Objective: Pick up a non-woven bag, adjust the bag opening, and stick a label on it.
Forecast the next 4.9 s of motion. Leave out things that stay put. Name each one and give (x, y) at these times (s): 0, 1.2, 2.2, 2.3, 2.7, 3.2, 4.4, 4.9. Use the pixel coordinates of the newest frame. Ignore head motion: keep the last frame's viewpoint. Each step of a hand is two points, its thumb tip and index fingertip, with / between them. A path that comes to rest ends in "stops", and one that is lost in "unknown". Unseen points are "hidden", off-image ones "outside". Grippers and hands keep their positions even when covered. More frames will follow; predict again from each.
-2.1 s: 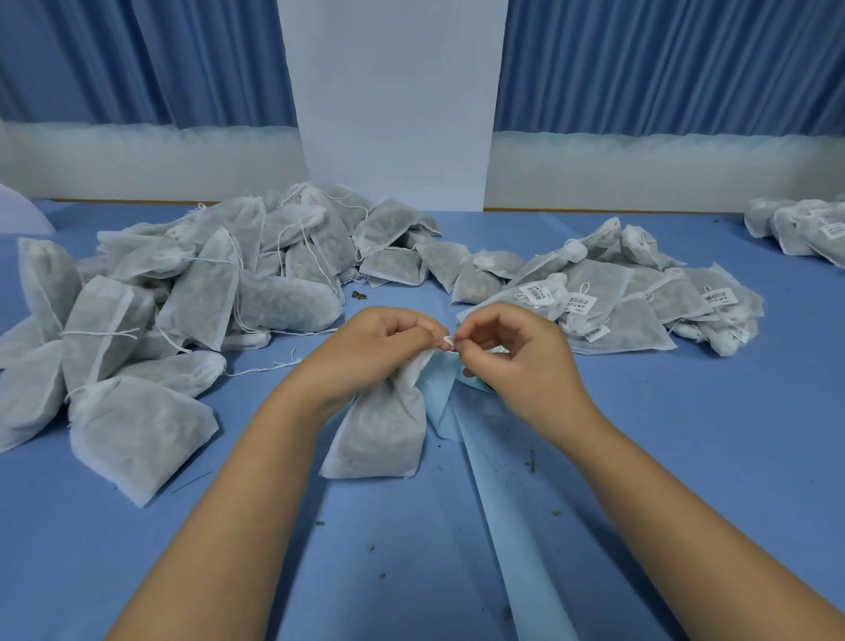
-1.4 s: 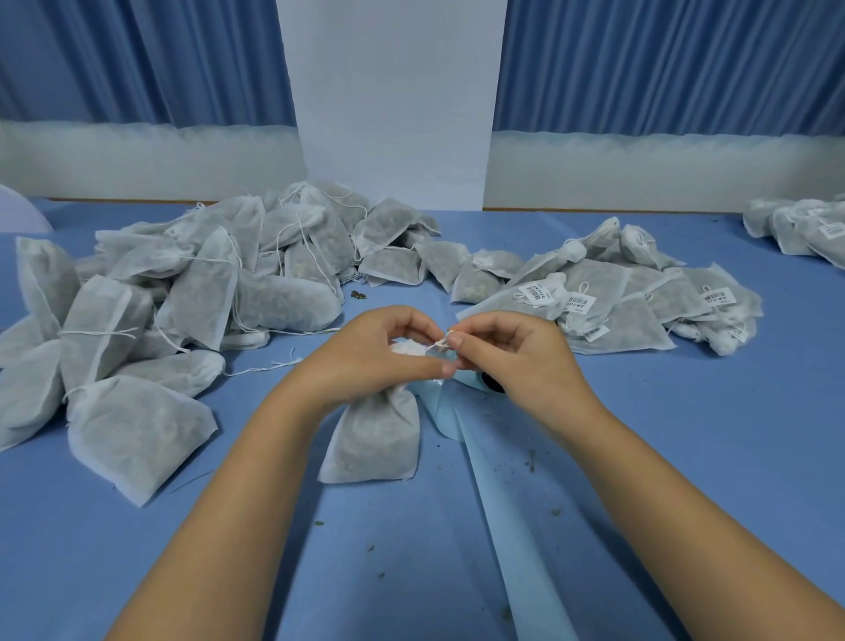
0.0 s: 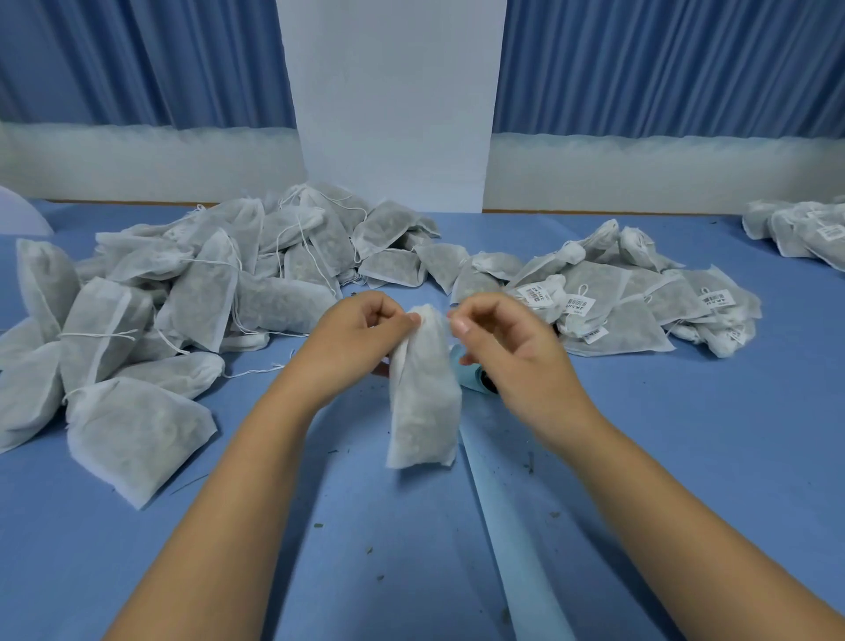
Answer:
white non-woven drawstring bag: (424, 393) (397, 361) (410, 379) (407, 372) (429, 390) (426, 385) (428, 403) (438, 398)
label roll with blue backing strip: (481, 375) hidden hidden (559, 361) (609, 380) stops
white barcode label: hidden hidden (455, 361) (457, 356) (462, 357) (455, 347) hidden (474, 288)
left hand: (415, 314)/(408, 328) (398, 329)/(397, 330) (406, 341)/(422, 345) (401, 331)/(420, 338) (424, 353)/(444, 353) (418, 348)/(438, 348) (435, 364)/(441, 368) (441, 367)/(440, 366)
right hand: (455, 322)/(452, 323) (461, 341)/(467, 344) (453, 379)/(438, 339) (453, 384)/(437, 343) (452, 377)/(437, 341) (455, 357)/(454, 343) (451, 334)/(469, 284) (467, 319)/(475, 290)

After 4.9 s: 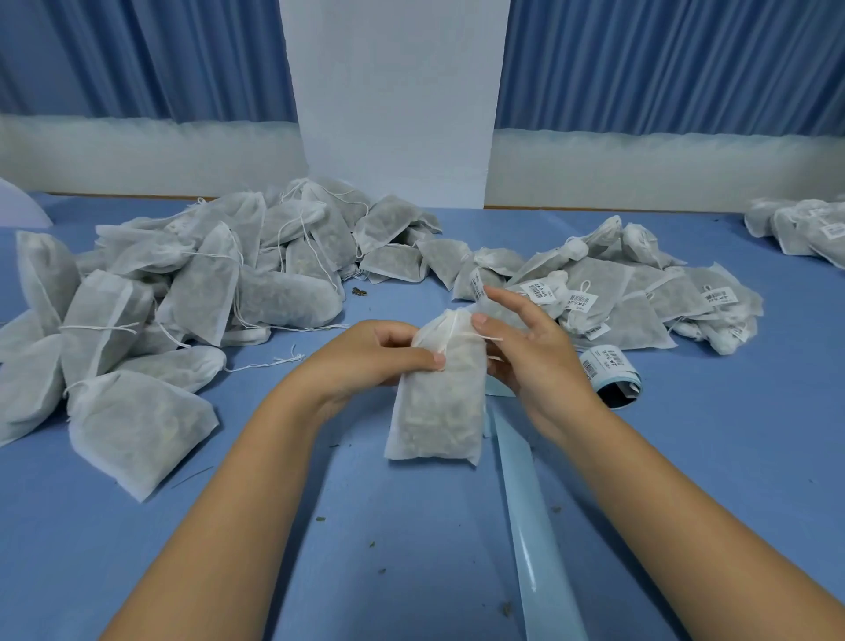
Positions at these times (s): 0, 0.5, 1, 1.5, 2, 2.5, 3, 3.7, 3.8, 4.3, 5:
white non-woven drawstring bag: (441, 393) (435, 385) (447, 398) (443, 392) (431, 357) (456, 285) (535, 243) stops
white non-woven drawstring bag: (289, 299) (289, 299) (289, 299) (289, 299) (289, 299) (289, 299) (289, 299) (341, 324) (346, 326) (401, 312) (416, 376)
white barcode label: (477, 283) (444, 337) (449, 341) (446, 338) (421, 300) hidden hidden hidden hidden hidden hidden
left hand: (443, 362)/(443, 361) (433, 354)/(433, 353) (455, 356)/(460, 355) (441, 318)/(459, 339) (410, 290)/(425, 312) (356, 278)/(386, 315) (306, 304)/(303, 297) (330, 338)/(321, 304) (339, 343)/(336, 310) (397, 296)/(391, 303) (447, 332)/(458, 310)
right hand: (470, 315)/(478, 285) (451, 327)/(452, 330) (447, 340)/(452, 336) (455, 329)/(447, 339) (447, 342)/(472, 332) (483, 314)/(488, 301) (472, 326)/(460, 304) (463, 345)/(445, 341) (463, 346)/(444, 343) (466, 338)/(460, 310) (453, 339)/(437, 328)

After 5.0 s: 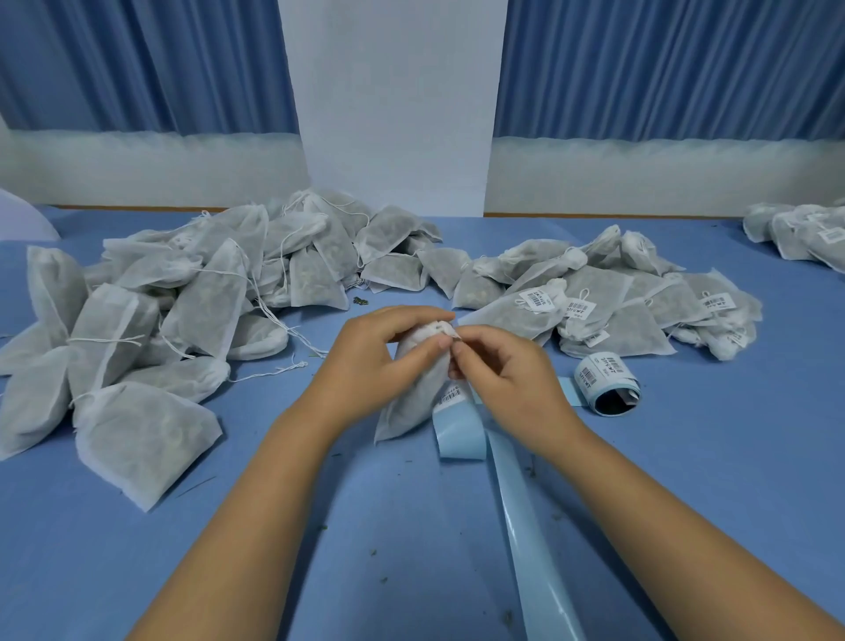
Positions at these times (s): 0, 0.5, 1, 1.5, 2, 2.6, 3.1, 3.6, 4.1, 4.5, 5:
white non-woven drawstring bag: (415, 386) (401, 389) (381, 394) (390, 411) (381, 427) (387, 424) (384, 428) (384, 432) (381, 427) (380, 430) (377, 436)
left hand: (446, 341)/(457, 320) (441, 329)/(449, 320) (426, 343)/(433, 339) (439, 329)/(454, 338) (450, 360)/(457, 385) (442, 343)/(449, 361) (443, 347)/(439, 362) (451, 359)/(438, 376) (439, 351)/(447, 360) (438, 351)/(448, 359) (463, 382)/(450, 370)
right hand: (452, 348)/(437, 338) (447, 344)/(451, 329) (453, 343)/(449, 348) (460, 336)/(448, 329) (460, 335)/(452, 326) (448, 353)/(445, 360) (443, 360)/(464, 344) (450, 362)/(446, 368) (457, 354)/(455, 344) (457, 354)/(444, 351) (446, 353)/(442, 355)

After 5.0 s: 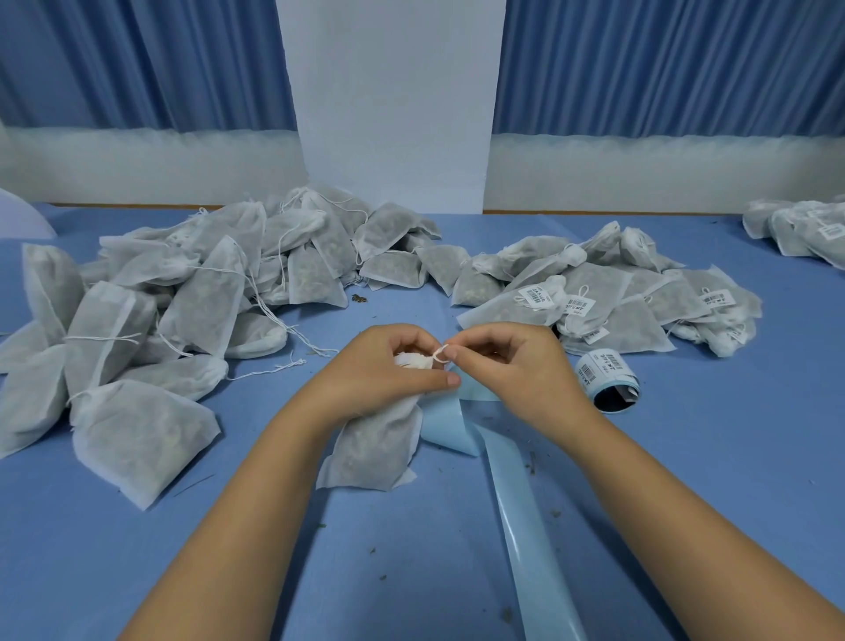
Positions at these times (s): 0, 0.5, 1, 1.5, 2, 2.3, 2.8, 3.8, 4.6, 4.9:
white non-woven drawstring bag: (375, 434) (377, 433) (374, 433) (380, 410) (407, 368) (427, 358) (385, 345) (389, 362) (393, 358) (415, 393)
white barcode label: (444, 386) (444, 386) (444, 386) (444, 386) (444, 386) (444, 386) (444, 386) (439, 365) (471, 314) (486, 290)
left hand: (462, 379)/(449, 368) (454, 360)/(449, 372) (450, 363)/(447, 372) (420, 333)/(406, 353) (425, 289)/(407, 321) (451, 324)/(439, 338) (393, 323)/(394, 332) (417, 332)/(438, 349) (413, 330)/(432, 347) (437, 358)/(437, 374)
right hand: (445, 350)/(441, 352) (469, 331)/(465, 335) (484, 319)/(481, 327) (477, 305)/(469, 308) (418, 356)/(414, 358) (438, 341)/(432, 335) (446, 349)/(465, 353) (449, 368)/(451, 346) (447, 365)/(438, 356) (484, 310)/(491, 283)

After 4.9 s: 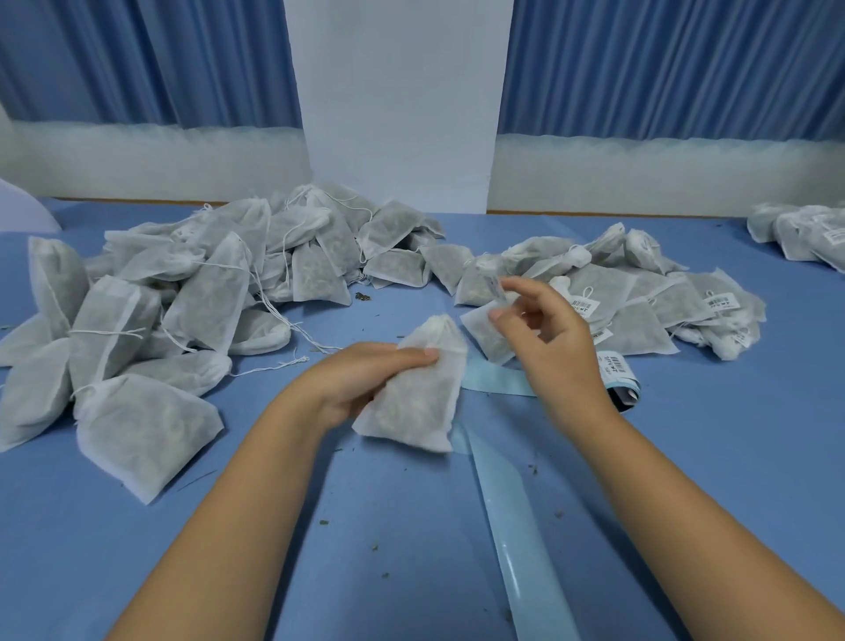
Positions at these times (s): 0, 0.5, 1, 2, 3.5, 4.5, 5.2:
white non-woven drawstring bag: (419, 391) (429, 401) (424, 397) (428, 396) (479, 281) stops
white non-woven drawstring bag: (213, 295) (213, 295) (213, 295) (213, 295) (213, 295) (218, 312) (396, 400)
white barcode label: (496, 289) (484, 304) (460, 346) (447, 347) hidden (464, 301) (464, 301)
left hand: (441, 357)/(441, 373) (459, 378)/(443, 383) (446, 370)/(427, 385) (438, 336)/(450, 353) (340, 320)/(334, 329) (304, 279)/(309, 257) (434, 338)/(464, 321)
right hand: (489, 309)/(496, 283) (468, 325)/(480, 293) (460, 329)/(457, 333) (456, 336)/(455, 345) (500, 323)/(486, 283) (464, 353)/(442, 348) (441, 347)/(442, 325)

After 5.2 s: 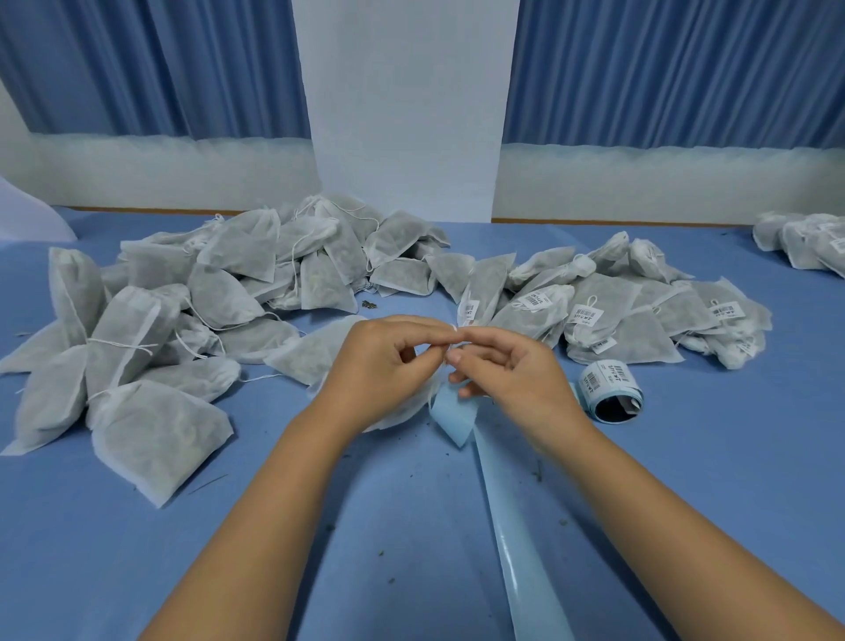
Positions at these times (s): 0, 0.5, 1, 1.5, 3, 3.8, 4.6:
white non-woven drawstring bag: (403, 407) (395, 408) (381, 400) (394, 409) (395, 426) (394, 436) (386, 436)
white non-woven drawstring bag: (313, 353) (313, 353) (308, 337) stops
left hand: (440, 346)/(469, 329) (427, 335)/(447, 306) (361, 353)/(359, 381) (464, 356)/(473, 345) (452, 350)/(462, 368) (454, 357)/(467, 364) (444, 354)/(453, 366)
right hand: (447, 355)/(447, 334) (464, 340)/(459, 348) (478, 338)/(476, 348) (469, 337)/(468, 346) (462, 352)/(458, 330) (462, 367)/(461, 369) (462, 356)/(454, 341)

